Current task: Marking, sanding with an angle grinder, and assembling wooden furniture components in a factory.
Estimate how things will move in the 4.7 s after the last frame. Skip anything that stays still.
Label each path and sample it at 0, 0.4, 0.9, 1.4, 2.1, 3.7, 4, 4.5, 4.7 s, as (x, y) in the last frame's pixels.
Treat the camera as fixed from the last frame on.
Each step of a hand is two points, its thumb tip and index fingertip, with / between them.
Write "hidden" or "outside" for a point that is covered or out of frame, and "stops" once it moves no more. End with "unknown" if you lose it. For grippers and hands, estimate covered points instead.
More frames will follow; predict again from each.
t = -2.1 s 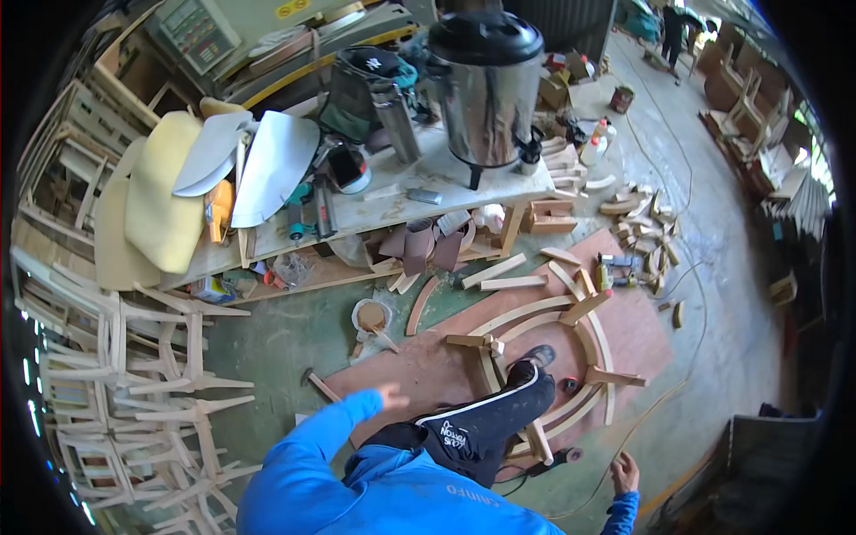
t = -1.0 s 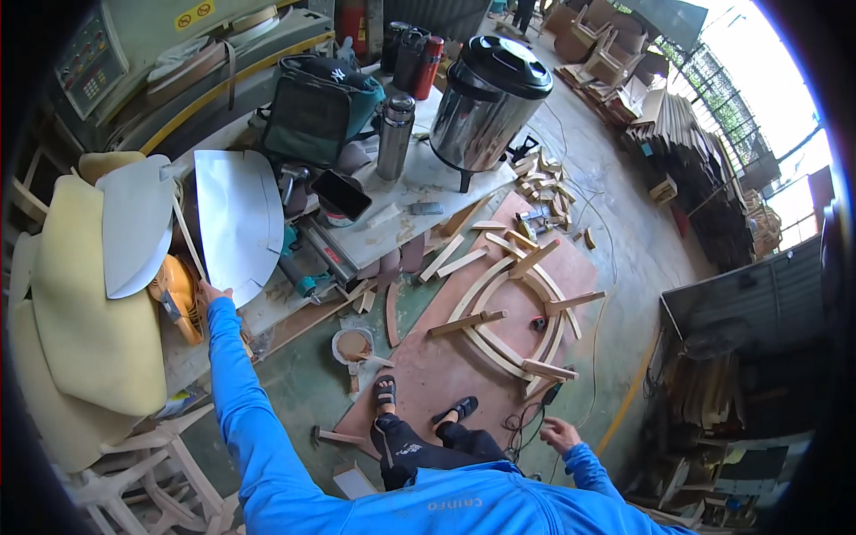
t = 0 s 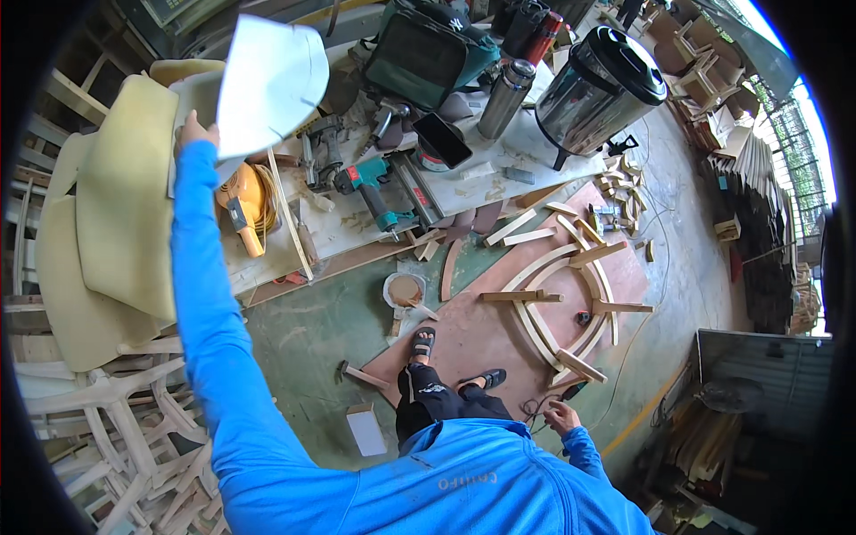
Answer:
white paper template: (270, 83) (340, 103) (340, 103) (340, 103) (340, 103) (340, 103) (340, 103) (340, 103) hidden
white pencil: hidden hidden hidden hidden hidden (619, 371) (650, 375) (627, 337) (617, 306)
left hand: (209, 124)/(194, 114) (501, 264)/(504, 251) (497, 212)/(493, 199) (500, 217)/(494, 204) (511, 220)/(505, 206) (475, 203)/(472, 192) (554, 296)/(554, 289) (614, 362)/(613, 356) (608, 372)/(605, 367)
right hand: (546, 414)/(549, 404) (558, 383)/(563, 376) (531, 162)/(529, 150) (518, 117)/(519, 102) (521, 108)/(520, 105) (617, 365)/(610, 361) (648, 366)/(645, 362) (628, 327)/(625, 328) (617, 299)/(616, 300)

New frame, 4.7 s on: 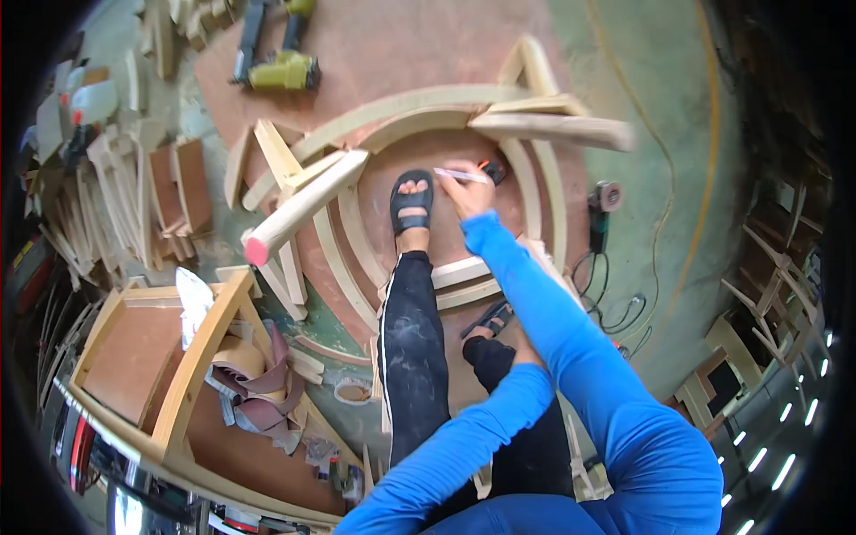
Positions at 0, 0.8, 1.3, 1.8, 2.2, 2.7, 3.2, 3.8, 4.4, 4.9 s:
white pencil: (461, 175) (384, 160) (383, 160) (385, 158) (394, 155) (449, 157) (473, 153) (473, 151) (472, 150) (460, 152)
left hand: (562, 369)/(556, 339) (567, 373)/(563, 346) (572, 376)/(570, 349) (578, 380)/(576, 354) (581, 384)/(580, 359) (582, 392)/(584, 367) (581, 401)/(583, 373) stops
right hand: (443, 173)/(445, 169) (372, 158)/(375, 156) (371, 159)/(375, 157) (376, 156)/(379, 154) (385, 151)/(388, 150) (434, 145)/(440, 145) (463, 134)/(468, 136) (464, 132)/(466, 134) (462, 132)/(465, 134) (448, 136)/(451, 137)

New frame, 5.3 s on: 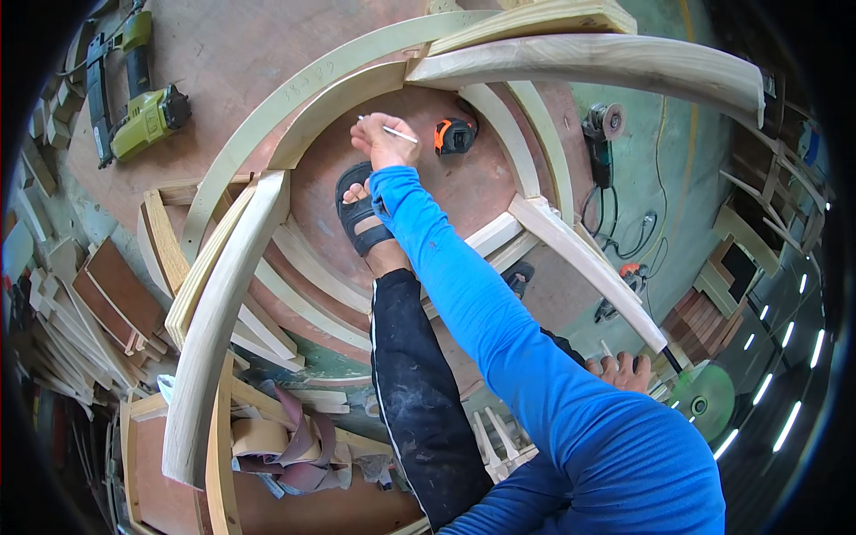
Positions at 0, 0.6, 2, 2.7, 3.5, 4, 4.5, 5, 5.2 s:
white pencil: (395, 132) (452, 184) (437, 184) (437, 184) (437, 184) hidden hidden hidden hidden
short curved wooden rail: (329, 102) (329, 102) (299, 97) (335, 121) hidden hidden hidden hidden hidden
left hand: (641, 399)/(636, 360) (458, 244)/(441, 225) (300, 123)/(271, 121) (356, 142)/(319, 134) unknown
right hand: (371, 118)/(375, 118) (435, 206)/(446, 199) (439, 305)/(435, 292) (443, 337)/(439, 326) (757, 357)/(753, 346) (801, 176)/(798, 173) unknown

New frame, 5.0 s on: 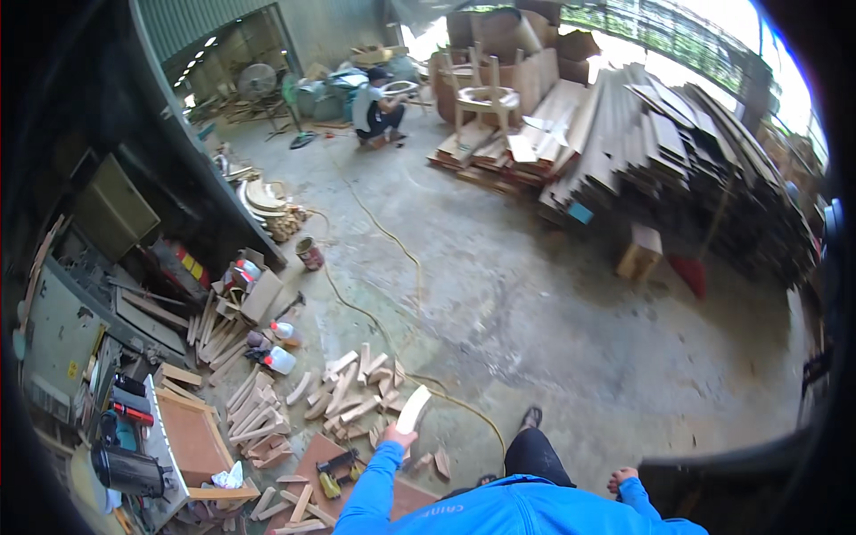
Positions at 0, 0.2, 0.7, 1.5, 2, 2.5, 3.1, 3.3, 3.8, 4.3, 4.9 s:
short curved wooden rail: (412, 412) (416, 364) (360, 288) (311, 214) (275, 185) (256, 158) (224, 156) (222, 132) (216, 119) (227, 104) (228, 114)
left hand: (412, 434)/(400, 429) (409, 388)/(397, 388) (413, 339)/(412, 354) (321, 208)/(320, 218) (289, 177)/(288, 182) (258, 155)/(257, 161) (229, 153)/(227, 158) (224, 132)/(222, 135) (220, 118)/(218, 121) (224, 109)/(224, 109) (206, 117)/(205, 117)
right hand: (610, 473)/(611, 472) (597, 397)/(597, 398) (456, 184)/(456, 185) (365, 131)/(366, 133) (313, 114)/(314, 116) (263, 110)/(264, 111) (242, 111)/(243, 111) (239, 113)/(240, 113) (221, 115)/(221, 114) (225, 107)/(227, 106) (231, 111)/(232, 111)

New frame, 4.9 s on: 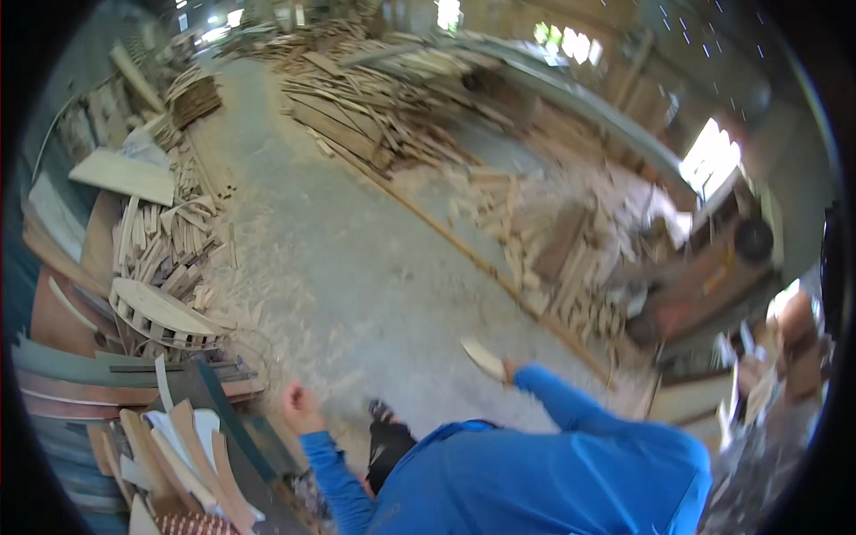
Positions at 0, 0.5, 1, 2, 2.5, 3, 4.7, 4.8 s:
short curved wooden rail: (487, 361) (481, 282) (304, 114) (278, 86) (241, 248) (273, 268) outside outside
left hand: (320, 377)/(310, 369) (141, 95)/(133, 90) (174, 65)/(169, 62) (205, 58)/(203, 57) (305, 120)/(310, 122) (359, 172)/(354, 183) outside (604, 534)/(599, 534)
right hand: (523, 378)/(525, 366) (453, 294)/(465, 298) (305, 124)/(312, 118) (272, 93)/(283, 87) (239, 235)/(238, 251) (265, 250)/(264, 265) outside outside

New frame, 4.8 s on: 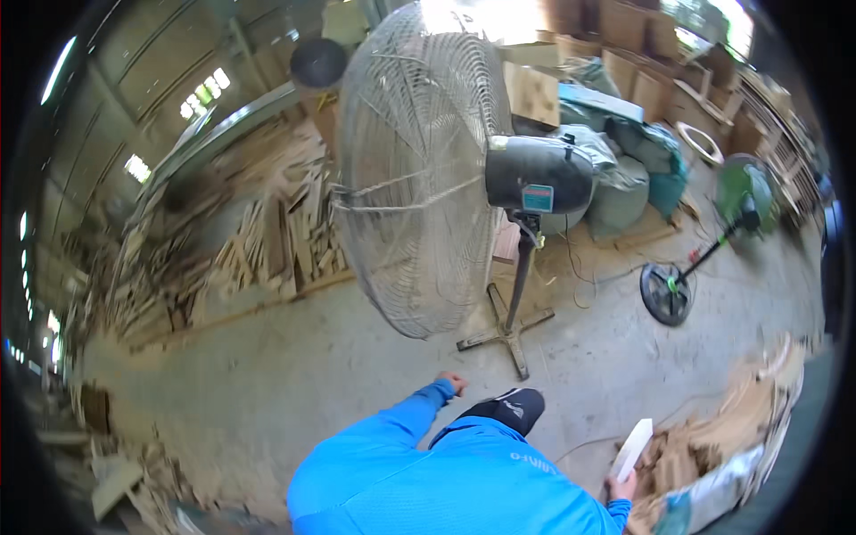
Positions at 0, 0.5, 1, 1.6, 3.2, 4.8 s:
short curved wooden rail: (630, 453) (656, 463) (741, 388) hidden (820, 283) hidden
left hand: (457, 387)/(455, 391) (626, 322)/(621, 325) (695, 301)/(689, 302) (773, 238)/(772, 240) (799, 239)/(798, 238) unknown
right hand: (604, 474)/(619, 460) (649, 462)/(647, 471) (738, 391)/(738, 394) (777, 351)/(774, 360) (820, 283)/(820, 289) unknown

